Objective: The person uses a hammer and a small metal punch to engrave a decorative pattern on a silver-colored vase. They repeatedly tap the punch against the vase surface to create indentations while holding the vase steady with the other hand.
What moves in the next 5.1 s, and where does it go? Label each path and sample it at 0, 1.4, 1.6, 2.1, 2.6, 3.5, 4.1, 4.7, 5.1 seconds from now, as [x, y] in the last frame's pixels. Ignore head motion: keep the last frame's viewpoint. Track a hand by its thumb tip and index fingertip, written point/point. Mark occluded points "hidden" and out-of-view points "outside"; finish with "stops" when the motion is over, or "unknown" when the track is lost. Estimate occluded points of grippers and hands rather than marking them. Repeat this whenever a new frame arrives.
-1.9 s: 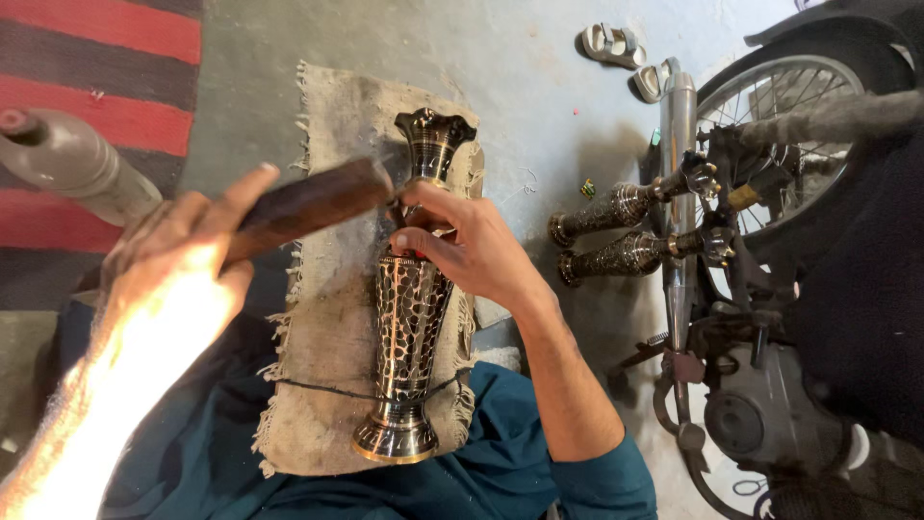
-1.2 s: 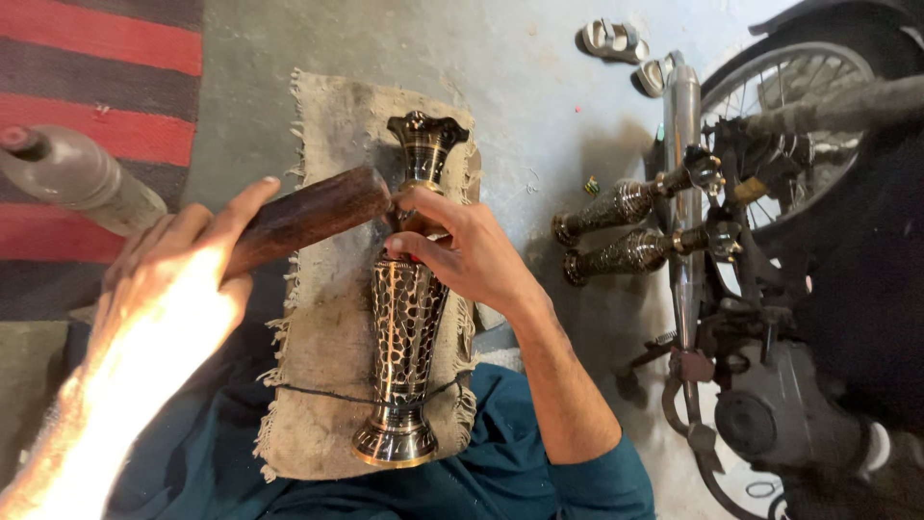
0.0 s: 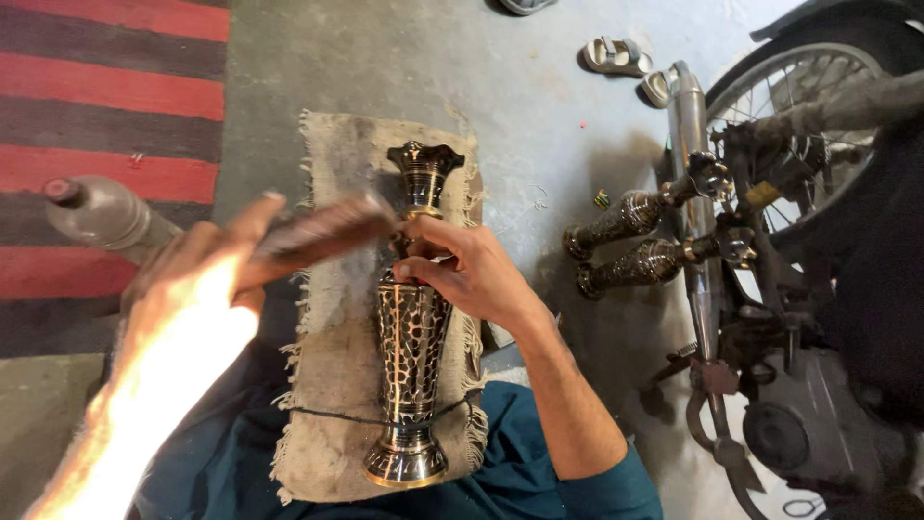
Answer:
dark wooden mallet stick: [267, 254] [255, 240] [261, 251] [259, 240] [260, 232] [251, 233] [222, 229] [251, 203] [242, 216]
left hand: [239, 293]/[269, 205] [249, 284]/[245, 180] [212, 292]/[265, 196] [235, 289]/[254, 191] [248, 281]/[248, 172] [215, 266]/[244, 167] [188, 244]/[251, 175] [251, 257]/[261, 129] [225, 243]/[291, 154]

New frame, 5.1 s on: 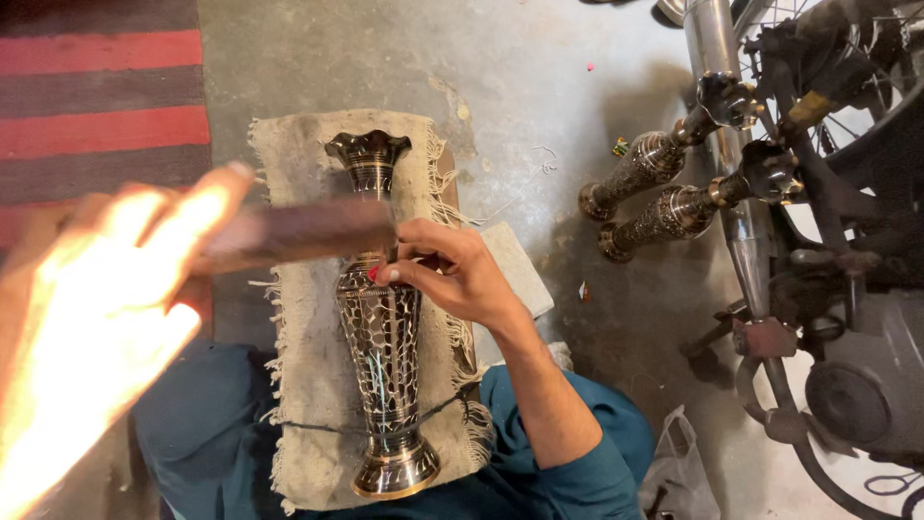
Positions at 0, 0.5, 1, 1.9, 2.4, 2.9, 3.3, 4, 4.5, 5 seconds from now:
dark wooden mallet stick: [195, 246] [216, 227] [208, 317] [255, 375] [260, 416] [266, 451] [320, 456] [308, 418] [303, 386] [282, 382]
small metal punch: [390, 256] [380, 254] [478, 235] [511, 322] [508, 311] [447, 330] [417, 338] [424, 343] [423, 337] [437, 335]
left hand: [189, 273]/[227, 174] [208, 283]/[255, 182] [238, 339]/[225, 245] [282, 381]/[269, 337] [297, 420]/[260, 365] [303, 451]/[246, 421] [346, 460]/[305, 419] [317, 449]/[301, 377] [304, 436]/[313, 340] [301, 423]/[305, 325]
right hand: [386, 269]/[380, 234] [390, 267]/[385, 240] [477, 230]/[479, 216] [507, 325]/[512, 314] [506, 311]/[513, 301] [446, 350]/[442, 319] [416, 360]/[412, 328] [423, 364]/[422, 334] [424, 357]/[420, 328] [434, 353]/[436, 327]

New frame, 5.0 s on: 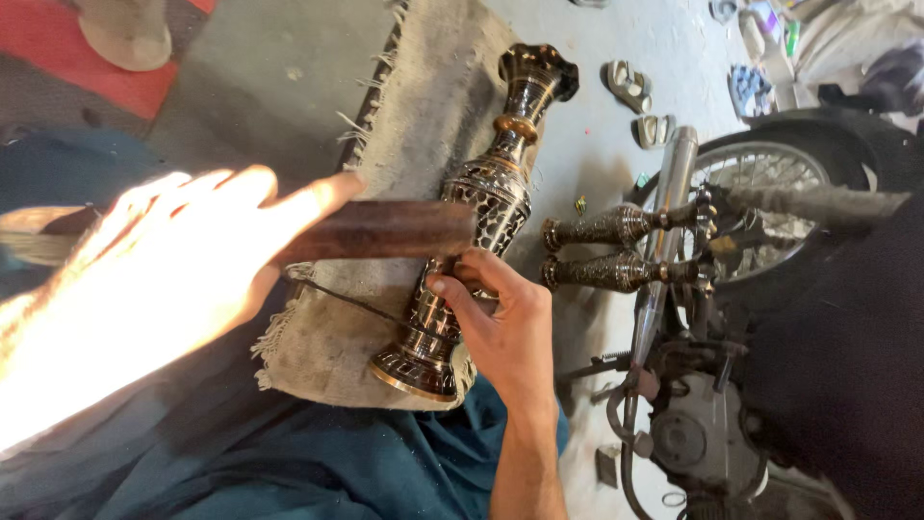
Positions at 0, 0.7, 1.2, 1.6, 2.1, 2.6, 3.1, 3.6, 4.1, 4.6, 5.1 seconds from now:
dark wooden mallet stick: [260, 234] [277, 230] [290, 231] [288, 225] [267, 225] [287, 218] [300, 217] [234, 199] [240, 191] [262, 192] [207, 179]
small metal punch: [446, 269] [450, 267] [449, 266] [446, 268] [438, 273] [431, 269] [415, 265] [402, 262] stops
left hand: [258, 291]/[322, 187] [258, 277]/[327, 176] [258, 271]/[330, 171] [251, 266]/[326, 167] [249, 259]/[325, 161] [254, 250]/[333, 148] [266, 243]/[327, 132] [198, 223]/[298, 152] [202, 227]/[308, 132] [213, 233]/[312, 122] [184, 185]/[298, 125]
right hand: [437, 284]/[446, 261] [441, 281]/[443, 256] [439, 285]/[446, 258] [438, 284]/[440, 261] [434, 283]/[433, 256] [422, 288]/[424, 260] [405, 283]/[412, 253] [397, 279]/[403, 253] [397, 280]/[401, 247] [394, 283]/[394, 253] [391, 284]/[394, 256]

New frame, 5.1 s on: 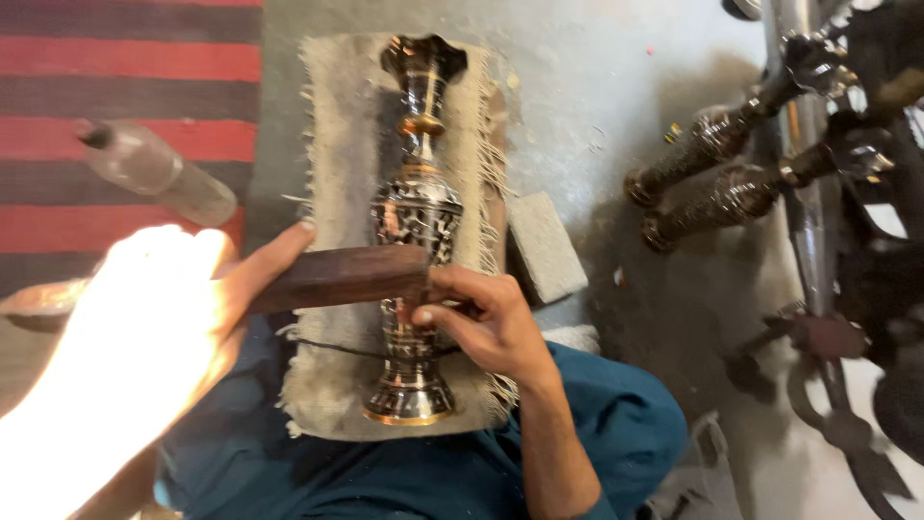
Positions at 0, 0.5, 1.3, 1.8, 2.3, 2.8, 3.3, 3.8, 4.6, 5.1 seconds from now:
dark wooden mallet stick: [231, 289] [256, 272] [279, 303] [275, 318] [275, 318] [282, 322] [343, 347] [330, 340] [324, 321] [318, 321]
small metal punch: [424, 295] [451, 296] [565, 324] [595, 320] [626, 335] [464, 301] [455, 292] [453, 285] [447, 286] [447, 294]
left hand: [229, 298]/[286, 220] [258, 273]/[321, 205] [307, 314]/[307, 229] [501, 445]/[504, 390] [466, 433]/[480, 432] [338, 327]/[319, 283] [356, 379]/[334, 306] [337, 373]/[340, 280] [332, 355]/[334, 254] [327, 352]/[341, 260]
right hand: [423, 315]/[418, 289] [436, 314]/[429, 293] [569, 318]/[568, 308] [598, 317]/[601, 305] [628, 340]/[635, 320] [456, 326]/[455, 302] [458, 312]/[460, 278] [454, 304]/[458, 271] [443, 306]/[449, 278] [443, 307]/[451, 278]

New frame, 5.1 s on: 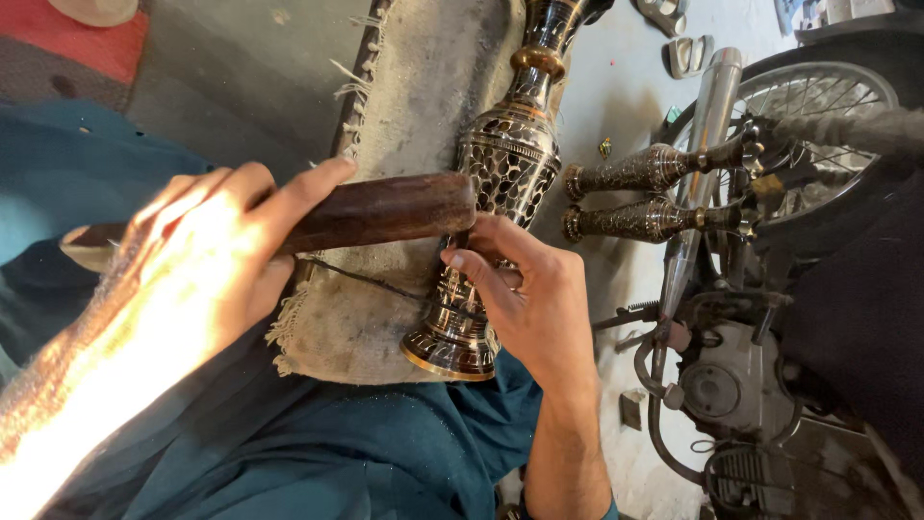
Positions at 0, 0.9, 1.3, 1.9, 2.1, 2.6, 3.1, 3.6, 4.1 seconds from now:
dark wooden mallet stick: [277, 224] [277, 216] [258, 212] [244, 210] [242, 207] [223, 192] [246, 191] [241, 174] [212, 173]
small metal punch: [459, 240] [456, 244] [446, 244] [443, 242] [447, 238] [431, 233] [426, 229] [420, 227] [413, 225]
left hand: [268, 263]/[328, 157] [273, 253]/[333, 142] [251, 248]/[321, 149] [240, 251]/[309, 149] [238, 254]/[310, 142] [226, 245]/[304, 135] [237, 243]/[308, 113] [246, 230]/[282, 69] [218, 216]/[326, 118]
right hand: [455, 253]/[464, 224] [451, 259]/[454, 228] [448, 260]/[452, 232] [439, 262]/[446, 227] [437, 258]/[440, 228] [429, 253]/[434, 219] [421, 251]/[423, 216] [416, 248]/[418, 215] [407, 245]/[411, 218]

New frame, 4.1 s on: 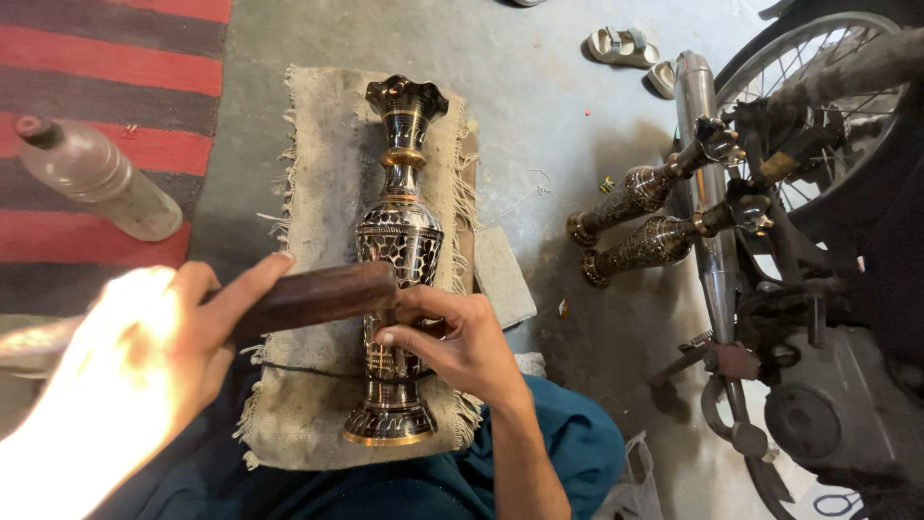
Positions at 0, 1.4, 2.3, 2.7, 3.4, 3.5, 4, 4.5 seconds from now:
dark wooden mallet stick: [202, 318] [211, 300] [202, 289] [183, 281] [214, 337] stops
small metal punch: [388, 316] [403, 322] [391, 332] [394, 331] [508, 348] [509, 333] [545, 315] [470, 337]
engraved black and silver vase: [399, 264] [399, 264] [399, 264] [399, 264] [399, 264] [406, 275] [418, 270] [401, 259]
left hand: [220, 349]/[275, 254] [219, 344]/[279, 238] [202, 328]/[278, 236] [159, 317]/[253, 241] [346, 353]/[347, 312] [450, 387]/[440, 375] [463, 393]/[481, 381] [294, 358]/[280, 321]
right hand: [386, 335]/[387, 311] [397, 343]/[390, 322] [389, 350]/[384, 324] [392, 348]/[389, 329] [512, 333]/[513, 319] [507, 317]/[508, 303] [538, 290]/[538, 277] [468, 352]/[465, 329]

